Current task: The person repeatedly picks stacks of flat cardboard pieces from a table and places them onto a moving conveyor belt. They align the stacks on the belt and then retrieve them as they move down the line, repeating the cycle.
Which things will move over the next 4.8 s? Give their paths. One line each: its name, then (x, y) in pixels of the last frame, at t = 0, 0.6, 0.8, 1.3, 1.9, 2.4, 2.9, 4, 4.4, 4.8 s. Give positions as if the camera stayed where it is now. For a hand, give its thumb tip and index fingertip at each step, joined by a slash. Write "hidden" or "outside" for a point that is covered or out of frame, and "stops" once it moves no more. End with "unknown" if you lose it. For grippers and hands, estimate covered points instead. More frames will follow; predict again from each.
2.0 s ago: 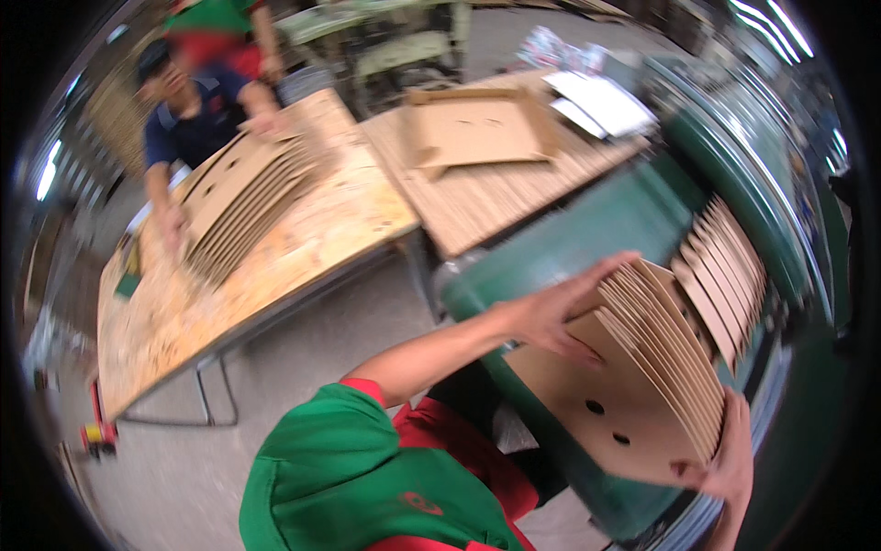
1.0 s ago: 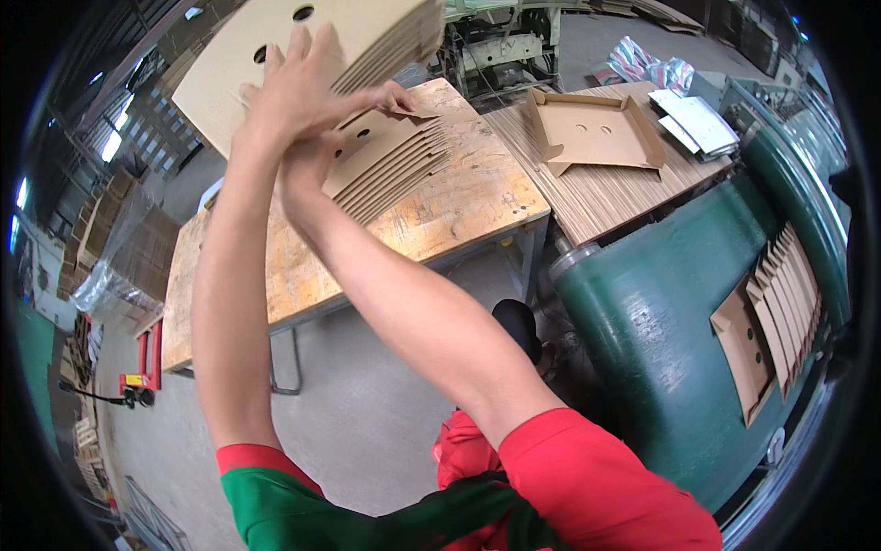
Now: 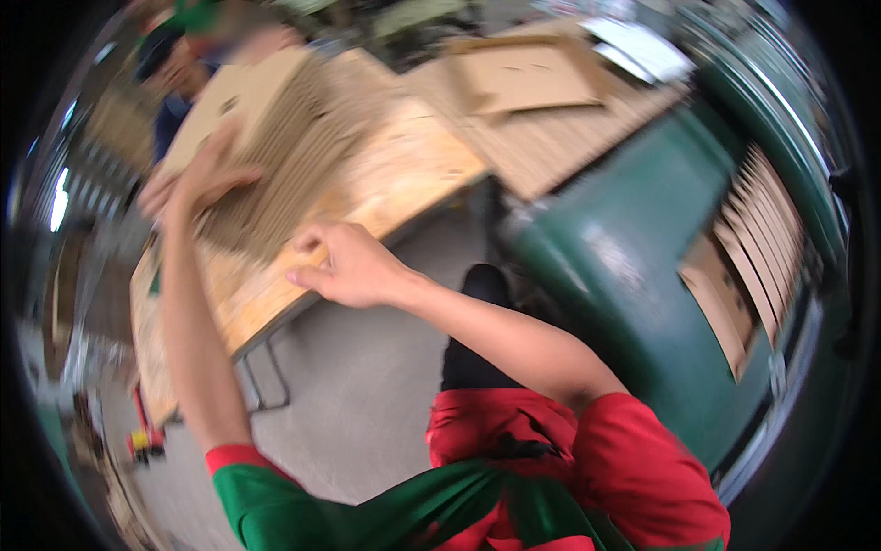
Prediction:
stack of folded brown cardboard trays: (251, 127) hidden hidden hidden hidden hidden hidden hidden (433, 15) (433, 15)
stack of folded brown cardboard trays: (741, 259) (741, 259) (741, 259) (748, 282) (747, 297) (746, 298) (748, 312) (735, 305) (742, 302) (753, 272)
left hand: (249, 177)/(231, 120) (608, 303)/(658, 227) (677, 318)/(725, 234) (673, 305)/(710, 231) (666, 340)/(711, 259) (659, 345)/(705, 262) (664, 342)/(695, 260) (683, 311)/(673, 256) (699, 297)/(681, 235) (733, 245)/(725, 207)
right hand: (295, 277)/(308, 250) (692, 380)/(757, 375) (693, 364)/(748, 367) (693, 359)/(720, 363) (689, 374)/(709, 381) (692, 381)/(708, 383) (719, 394)/(720, 398) (738, 402)/(743, 402) (756, 393)/(760, 391) (782, 339)/(784, 343)

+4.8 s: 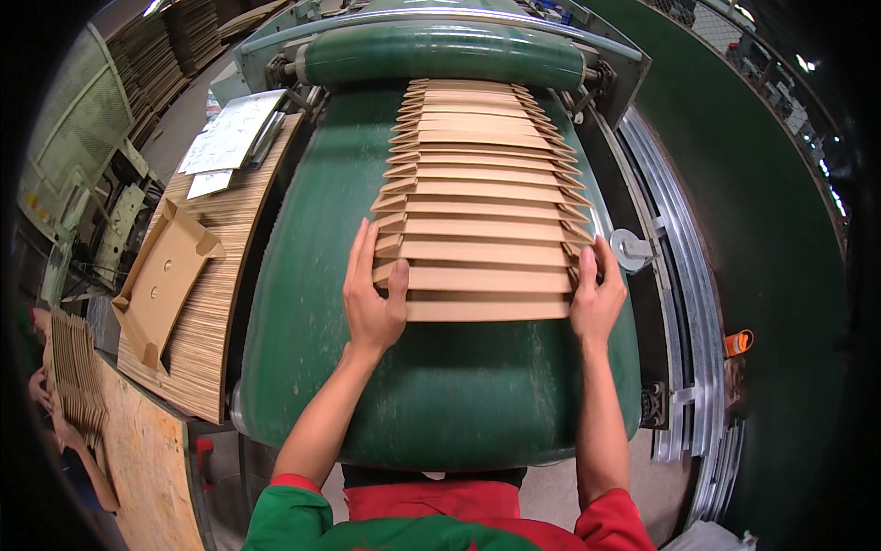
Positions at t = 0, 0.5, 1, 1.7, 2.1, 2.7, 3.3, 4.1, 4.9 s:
stack of folded brown cardboard trays: (482, 227) (516, 223) (566, 181) (491, 252) (482, 257) (479, 276) (472, 290) (466, 309) (427, 528)
left hand: (404, 262)/(370, 225) (459, 334)/(451, 262) (476, 294)/(477, 231) (446, 305)/(474, 249) (457, 306)/(482, 248) (466, 321)/(476, 288) (472, 348)/(481, 313) (475, 367)/(484, 329) (465, 543)/(466, 505)
right hand: (586, 249)/(598, 237) (544, 249)/(549, 230) (530, 222)/(548, 218) (504, 331)/(509, 299) (510, 332)/(508, 311) (513, 278)/(508, 236) (479, 249)/(509, 201) (489, 253)/(501, 233) (481, 439)/(488, 401)

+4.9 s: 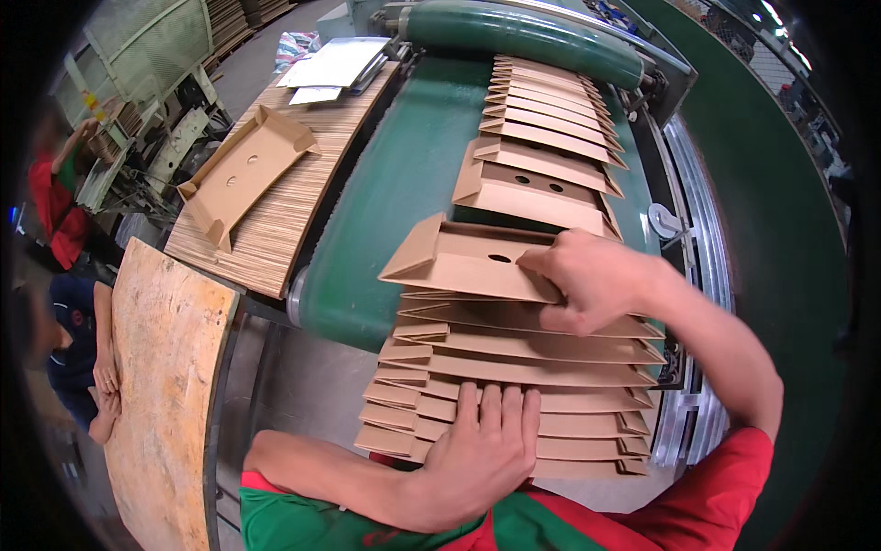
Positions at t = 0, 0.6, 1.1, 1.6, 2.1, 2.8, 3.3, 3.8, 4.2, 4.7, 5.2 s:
stack of folded brown cardboard trays: (509, 361) (542, 245) (507, 324) (93, 343) (130, 364) (131, 357) stops
stack of folded brown cardboard trays: (544, 145) (544, 145) (544, 145) (544, 145) (544, 145) (556, 163) (559, 143) (570, 120) (569, 135) (565, 139) (553, 159)
left hand: (515, 427)/(525, 379) (533, 269)/(554, 167) (498, 326)/(508, 280) (113, 384)/(91, 337) (153, 392)/(125, 362) (140, 391)/(102, 355) (521, 234)/(542, 166) (529, 156)/(543, 126) (525, 185)/(547, 145) (530, 206)/(541, 170) (532, 228)/(543, 194)
right hand: (551, 303)/(557, 276) (557, 173)/(552, 162) (565, 329)/(547, 231) (248, 417)/(214, 413) (531, 291)/(541, 242) (548, 229)/(554, 222) (573, 219)/(572, 181) (579, 172)/(576, 141) (570, 202)/(574, 193) (564, 216)/(565, 206) (551, 185)/(561, 167)

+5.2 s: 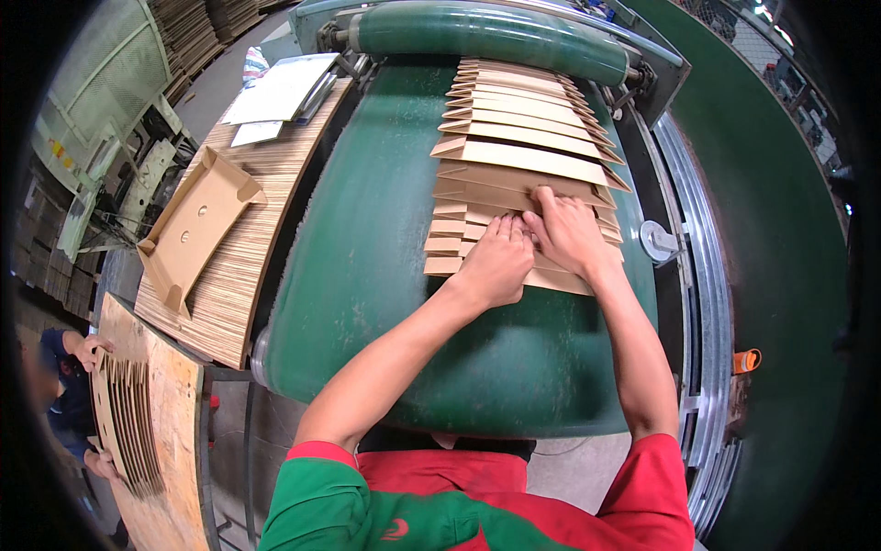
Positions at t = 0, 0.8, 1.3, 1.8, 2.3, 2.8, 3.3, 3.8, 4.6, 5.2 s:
stack of folded brown cardboard trays: (523, 200) (518, 206) (507, 221) (498, 285) (519, 325) (545, 258) (546, 269) (550, 299) (521, 376) hidden
left hand: (506, 267)/(517, 225) (511, 272)/(521, 227) (519, 300)/(527, 251) (515, 357)/(516, 315) (535, 392)/(544, 338) (552, 301)/(537, 164) (562, 313)/(562, 168) (447, 341)/(458, 199) (416, 393)/(426, 331) unknown
right hand: (526, 216)/(537, 192) (497, 185)/(553, 192) (494, 178)/(542, 173) (471, 216)/(514, 200) (474, 255)/(499, 219) (534, 140)/(542, 146) (591, 292)/(566, 188) (575, 310)/(594, 235) (509, 396)/(511, 322) unknown

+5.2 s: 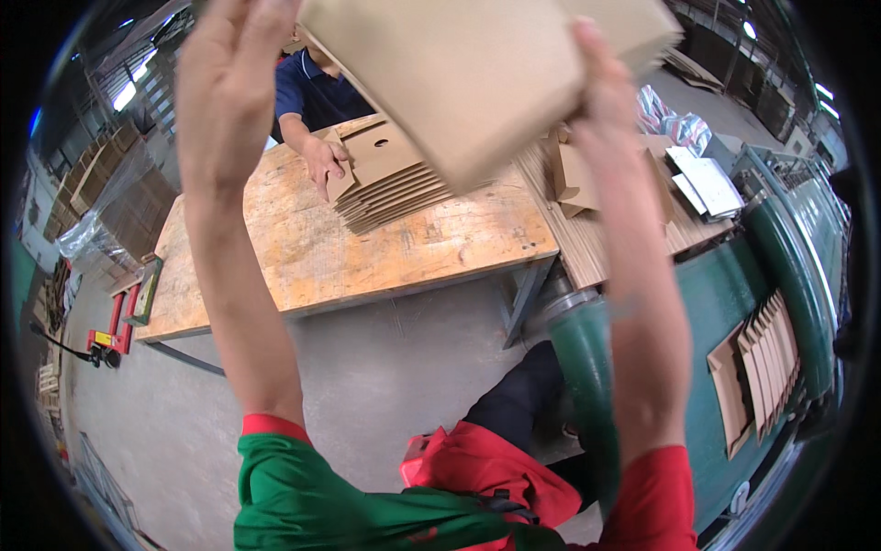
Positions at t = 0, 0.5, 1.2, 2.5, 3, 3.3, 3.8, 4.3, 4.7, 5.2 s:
stack of folded brown cardboard trays: (475, 69) (396, 99) (385, 114) (528, 82) stops
stack of folded brown cardboard trays: (753, 369) (753, 369) (753, 369) (727, 395) (727, 397) (727, 398) (718, 409) (717, 408) (709, 418) (722, 411)
left hand: outside (352, 88)/(321, 72) (367, 106)/(343, 102) (688, 405)/(711, 351) (678, 411)/(711, 355) (680, 409)/(709, 356) (666, 422)/(696, 368) (667, 420)/(695, 367) (653, 430)/(685, 375) (700, 417)/(725, 363)
right hand: (573, 27)/(571, 46) (420, 81)/(449, 115) (545, 282)/(559, 267) (693, 464)/(736, 471) (692, 469)/(733, 476) (693, 469)/(733, 476) (679, 483)/(722, 491) (681, 482)/(722, 491) (669, 493)/(712, 503) (714, 466)/(747, 475)

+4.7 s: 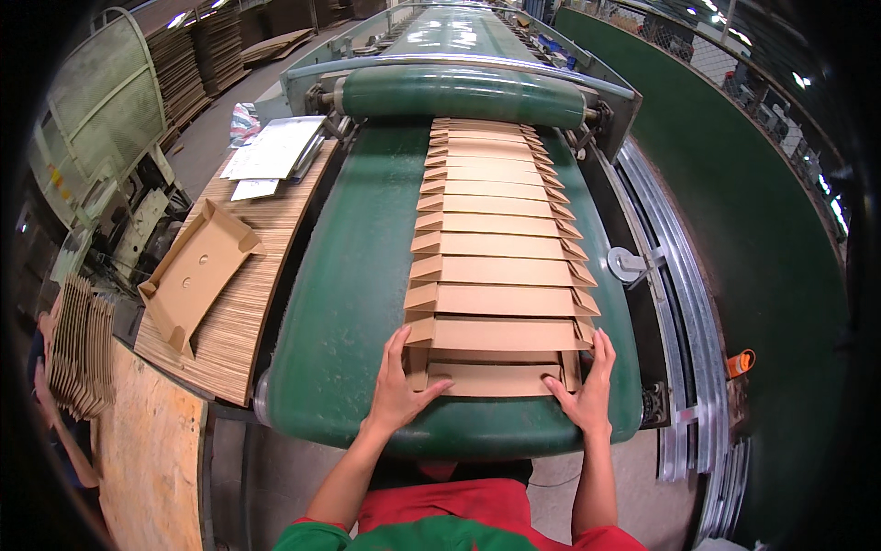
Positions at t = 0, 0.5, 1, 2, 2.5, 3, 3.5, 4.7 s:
stack of folded brown cardboard trays: (498, 282) (498, 258) (498, 215) (495, 236) (492, 260) (490, 260) (484, 278) (439, 395)
left hand: (450, 384)/(404, 325) (466, 330)/(416, 275) (473, 274)/(459, 223) (485, 289)/(492, 251) (483, 318)/(493, 279) (487, 317)/(494, 280) (490, 344)/(500, 300) (483, 419)/(492, 366)
right hand: (547, 379)/(599, 331) (551, 318)/(596, 278) (546, 240)/(569, 214) (514, 302)/(515, 293) (500, 249)/(507, 237) (477, 236)/(500, 226) (481, 242)/(509, 231) (437, 284)/(475, 287)

